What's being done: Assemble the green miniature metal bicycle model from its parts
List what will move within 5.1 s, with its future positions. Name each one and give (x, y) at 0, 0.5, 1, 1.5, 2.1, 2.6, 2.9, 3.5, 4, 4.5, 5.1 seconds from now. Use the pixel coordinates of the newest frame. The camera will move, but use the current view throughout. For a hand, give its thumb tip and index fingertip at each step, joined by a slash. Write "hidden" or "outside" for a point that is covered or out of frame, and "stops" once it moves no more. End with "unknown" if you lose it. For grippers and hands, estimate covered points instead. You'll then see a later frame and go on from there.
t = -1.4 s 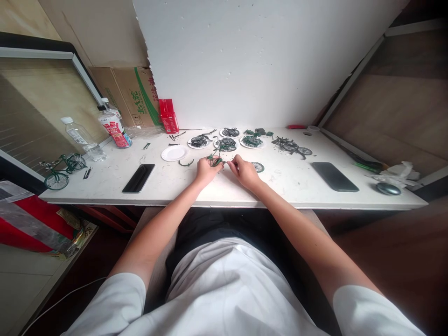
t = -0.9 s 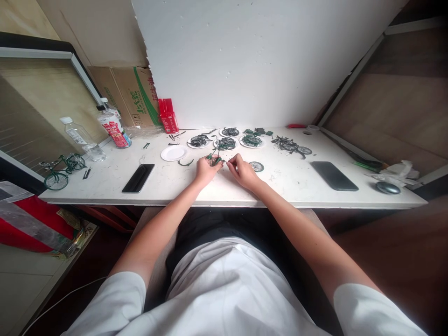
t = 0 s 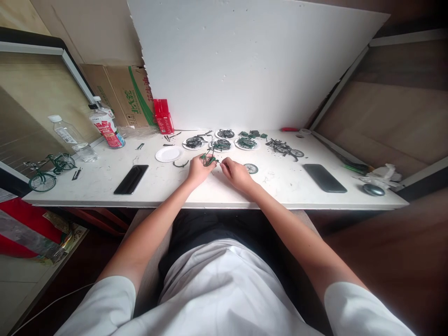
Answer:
green miniature bicycle frame assembly: (208, 158) (208, 157) (208, 158) (210, 159) (209, 159) (209, 153) (211, 152) (211, 153) (215, 156) (223, 155) (224, 156)
left hand: (217, 163)/(213, 158) (216, 161)/(214, 157) (216, 162)/(214, 157) (218, 165)/(216, 158) (218, 163)/(216, 159) (216, 157)/(213, 153) (213, 152)/(217, 154) (215, 154)/(214, 156) (219, 158)/(221, 159) (218, 158)/(223, 164) (224, 167)/(222, 155)

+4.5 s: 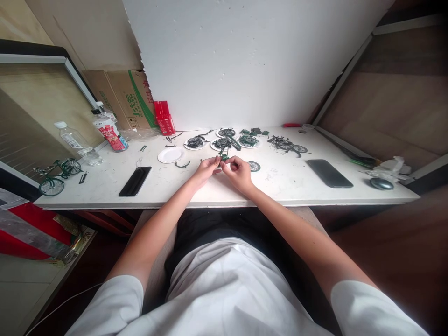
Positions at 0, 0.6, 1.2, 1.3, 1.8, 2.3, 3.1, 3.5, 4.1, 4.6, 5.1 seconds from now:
green miniature bicycle frame assembly: (225, 154) (225, 155) (222, 156) (222, 156) (222, 154) (221, 154) (217, 154) stops
left hand: (220, 157)/(225, 163) (226, 166)/(224, 154) (220, 157)/(222, 157) (222, 159)/(222, 157) (222, 161)/(221, 156) (222, 162)/(220, 155) (218, 157)/(214, 153) (214, 153)/(214, 153) (217, 158)/(214, 152) stops

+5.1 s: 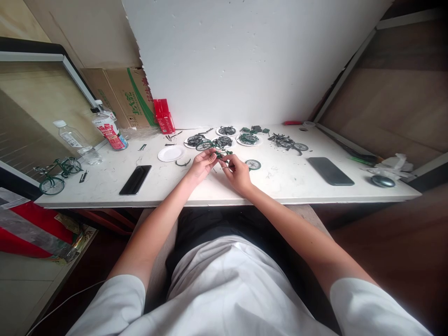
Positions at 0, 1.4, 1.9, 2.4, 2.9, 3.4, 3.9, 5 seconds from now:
green miniature bicycle frame assembly: (214, 151) (213, 150) (212, 149) (210, 150) (211, 150) (207, 151) (207, 151) (169, 138)
small green forked bicycle part: hidden hidden (223, 157) (220, 160) (221, 160) (245, 168) (243, 168) (240, 166)
left hand: (217, 156)/(214, 150) (217, 154)/(212, 151) (217, 154)/(211, 151) (216, 154)/(210, 150) (216, 153)/(212, 150) (216, 154)/(211, 152) (217, 154)/(212, 153) (182, 138)/(177, 139)
right hand: (221, 163)/(222, 162) (222, 162)/(219, 159) (223, 161)/(222, 160) (221, 165)/(218, 163) (218, 168)/(222, 156) (240, 153)/(239, 155) (238, 159)/(238, 159) (253, 149)/(253, 151)

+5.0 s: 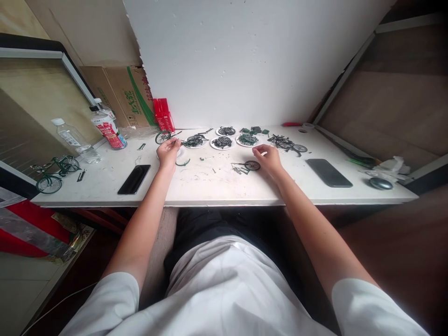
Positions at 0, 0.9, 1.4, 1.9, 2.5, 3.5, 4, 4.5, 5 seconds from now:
green miniature bicycle frame assembly: (169, 137) (173, 136) (200, 145) (213, 151) stops
left hand: (182, 138)/(176, 139) (186, 143)/(179, 141) (207, 152)/(201, 146) (221, 160)/(215, 154) (222, 165)/(216, 156) (221, 161)/(217, 155) stops
right hand: (253, 149)/(253, 151) (203, 168)/(201, 168) (216, 157)/(219, 152) (227, 155)/(222, 154) (221, 163)/(218, 160) (221, 163)/(220, 153) stops

